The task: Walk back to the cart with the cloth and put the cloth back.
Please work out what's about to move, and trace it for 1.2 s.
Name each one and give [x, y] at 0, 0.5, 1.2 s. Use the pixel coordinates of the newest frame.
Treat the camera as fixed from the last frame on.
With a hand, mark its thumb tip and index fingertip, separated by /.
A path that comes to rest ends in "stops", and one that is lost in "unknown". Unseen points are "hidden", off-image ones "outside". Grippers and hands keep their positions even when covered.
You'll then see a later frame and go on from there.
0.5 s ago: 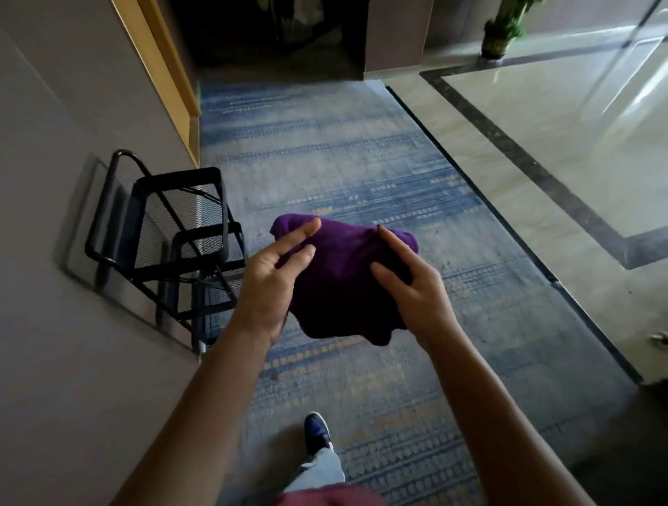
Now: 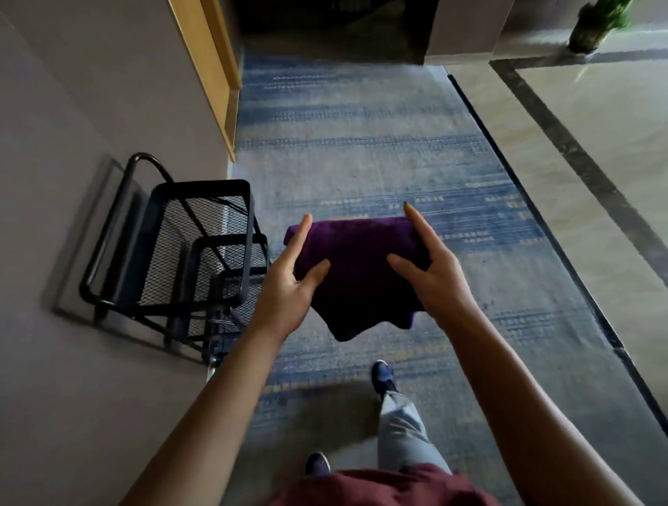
purple cloth: [357, 269] [275, 181] [197, 215]
left hand: [328, 263]/[311, 217] [247, 189]/[219, 163] [181, 228]/[155, 225]
right hand: [391, 259]/[405, 206] [290, 166]/[276, 140] [204, 200]/[188, 194]

